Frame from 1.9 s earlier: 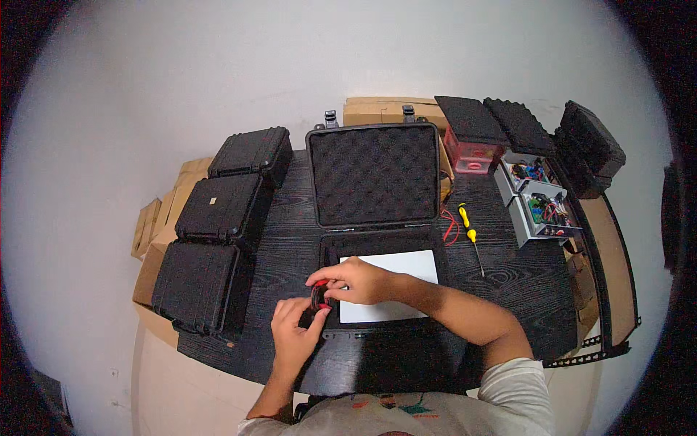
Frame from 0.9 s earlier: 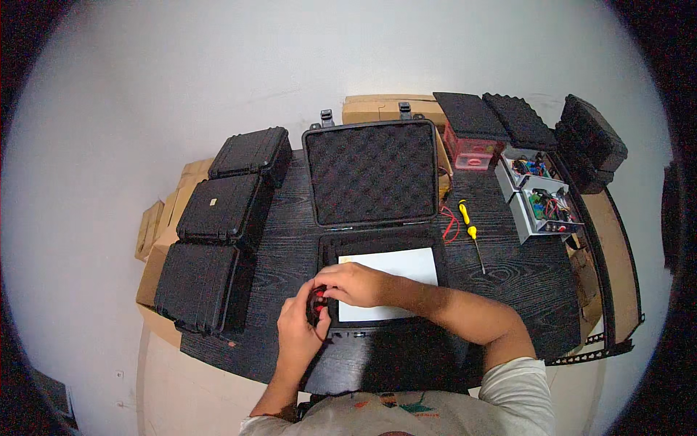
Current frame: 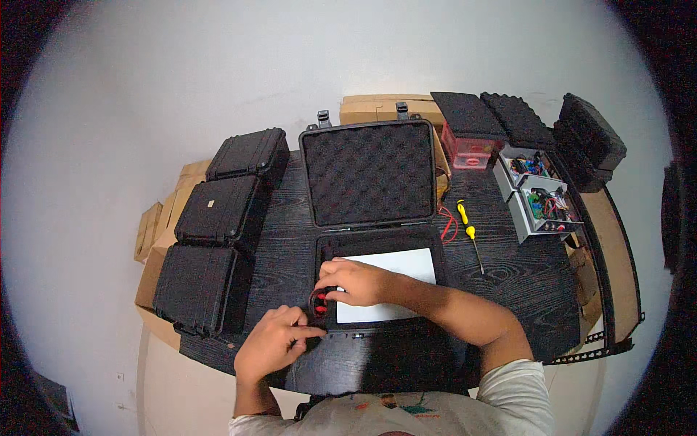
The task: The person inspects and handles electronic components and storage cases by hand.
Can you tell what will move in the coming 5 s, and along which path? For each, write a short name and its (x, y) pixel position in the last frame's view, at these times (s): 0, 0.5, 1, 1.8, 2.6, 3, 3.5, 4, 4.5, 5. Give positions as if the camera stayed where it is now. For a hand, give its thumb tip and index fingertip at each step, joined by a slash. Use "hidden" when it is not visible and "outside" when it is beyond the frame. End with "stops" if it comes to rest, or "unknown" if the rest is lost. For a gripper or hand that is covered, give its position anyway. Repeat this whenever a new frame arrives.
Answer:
black power cord: hidden hidden hidden hidden hidden hidden (431, 164) (427, 162) (424, 159) (461, 123)
left hand: (306, 341)/(321, 333) (319, 332)/(315, 326) (313, 314)/(304, 325) (322, 299)/(313, 299) (325, 288)/(321, 283) (325, 286)/(313, 275) (323, 286)/(311, 263) (323, 284)/(306, 262) (325, 285)/(305, 263) (329, 285)/(305, 265)
right hand: (330, 298)/(319, 289) (329, 297)/(319, 289) (332, 294)/(319, 287) (330, 299)/(322, 291) (404, 212)/(401, 204) (433, 224)/(445, 208) (407, 240)/(428, 234) (430, 157)/(433, 152) (425, 160)/(427, 161) (484, 111)/(476, 110)

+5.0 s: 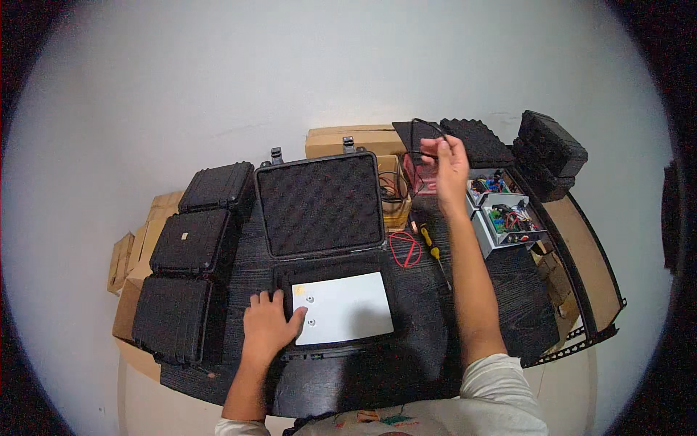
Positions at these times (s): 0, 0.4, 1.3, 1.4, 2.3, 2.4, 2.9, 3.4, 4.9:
black power cord: (419, 153) (445, 192) (409, 217) (416, 210) (340, 274) (313, 294) (333, 286) (352, 295) (310, 280)
left hand: (302, 312)/(278, 294) (361, 307)/(353, 280) (363, 306)/(357, 290) (364, 307)/(357, 291) (349, 294)/(362, 301) (333, 289)/(350, 276) (312, 268)/(347, 250) (344, 333)/(384, 300) (300, 281)/(326, 225)
right hand: (441, 139)/(434, 139) (469, 181)/(466, 183) (409, 195)/(411, 187) (421, 187)/(423, 181) (357, 278)/(342, 255) (359, 279)/(345, 266) (371, 301)/(366, 295) (369, 280)/(355, 274) (354, 284)/(351, 277)

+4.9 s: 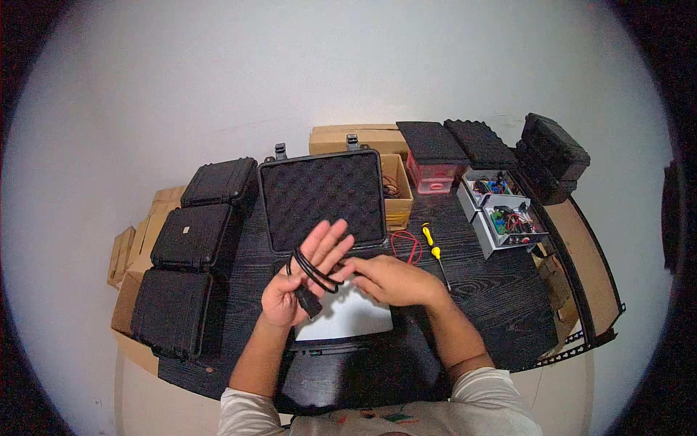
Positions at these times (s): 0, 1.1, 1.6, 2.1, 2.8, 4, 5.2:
black power cord: (309, 276) (298, 274) (337, 290) (342, 306) (265, 271) (290, 265) hidden
left hand: (300, 276)/(326, 221) (273, 255)/(312, 237) (344, 271)/(356, 291) (350, 304)/(344, 334) (271, 272)/(267, 261) (278, 276)/(281, 263) (304, 279)/(300, 269)
right hand: (354, 281)/(350, 274) (357, 283)/(346, 275) (357, 303)/(355, 294) (356, 309)/(345, 293) (276, 260)/(274, 255) (316, 272)/(314, 252) (362, 218)/(362, 218)

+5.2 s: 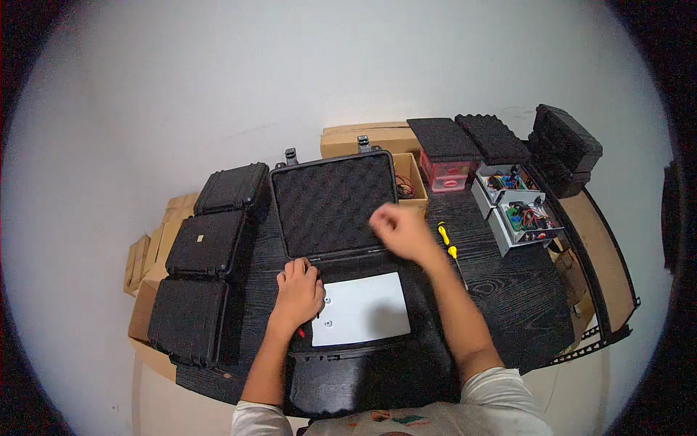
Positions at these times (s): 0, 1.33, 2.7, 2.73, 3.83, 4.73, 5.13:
black cable with red wire ends and metal connector: (404, 187) (417, 154) (338, 267) (338, 267) (343, 272) (338, 277) (338, 277)
black cable with red wire ends and metal connector: hidden hidden (407, 189) (407, 189) (407, 190) (454, 161) (412, 192)
left hand: (319, 284)/(315, 274) (325, 285)/(318, 269) (321, 276)/(320, 254) (321, 276)/(321, 256) (324, 274)/(332, 269) (308, 277)/(313, 272) (316, 272)/(317, 260)
right hand: (375, 221)/(375, 221) (426, 147)/(427, 143) (367, 266)/(363, 258) (368, 267)/(363, 259) (409, 189)/(412, 184) (481, 169)/(480, 164) (455, 185)/(452, 181)

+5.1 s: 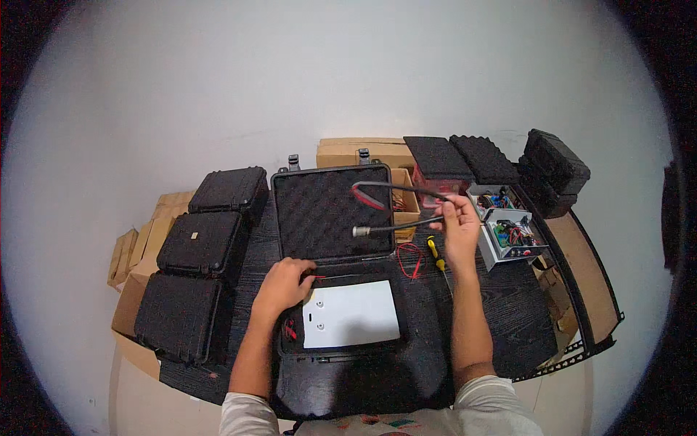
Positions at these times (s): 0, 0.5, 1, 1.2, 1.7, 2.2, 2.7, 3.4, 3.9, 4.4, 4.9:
black hard carrying case: (337, 265) (337, 265) (337, 265) (337, 265) (337, 265) (337, 265) (337, 265) (337, 265) (334, 262) (338, 277) (341, 306)
black cable with red wire ends and metal connector: (408, 205) (348, 253) (344, 259) (342, 261) (346, 269) (338, 275) (335, 271) (335, 274) (335, 274) (335, 274) hidden
left hand: (310, 277)/(312, 265) (316, 262)/(312, 243) (314, 275)/(319, 262) (313, 272)/(320, 262) (314, 281)/(323, 271) (318, 283)/(325, 274) (310, 277)/(315, 267) (307, 281)/(304, 272) (313, 294)/(303, 269) (298, 296)/(281, 270) (257, 348)/(269, 298)
right hand: (448, 201)/(446, 197) (385, 235)/(382, 230) (375, 248)/(375, 245) (375, 251)/(375, 248) (376, 273)/(373, 266) (357, 279)/(350, 270) (356, 274)/(359, 273) (367, 257)/(367, 250) (380, 235)/(394, 205) (405, 235)/(411, 207) (418, 339)/(400, 315)

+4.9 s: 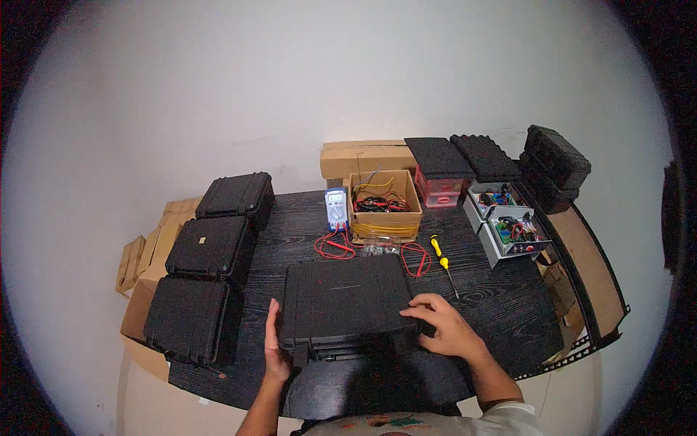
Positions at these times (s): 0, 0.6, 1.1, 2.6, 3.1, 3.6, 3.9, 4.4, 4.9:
black hard carrying case: (346, 305) (349, 308) (347, 311) (168, 303) (168, 299) (168, 288) (175, 269) (194, 226) (208, 196)
left hand: (265, 347)/(276, 299) (319, 370)/(290, 313) (317, 372)/(290, 317) (126, 329)/(123, 311) (181, 348)/(159, 342) (187, 339)/(168, 337) (186, 318)/(169, 320) (198, 267)/(181, 269) (212, 231)/(197, 231)
right hand: (422, 337)/(404, 313) (395, 360)/(403, 320) (388, 364)/(402, 333) (224, 365)/(190, 328) (316, 354)/(287, 333) (361, 335)/(351, 317) (359, 337)/(351, 320) (359, 337)/(350, 324) (358, 339)/(349, 327)

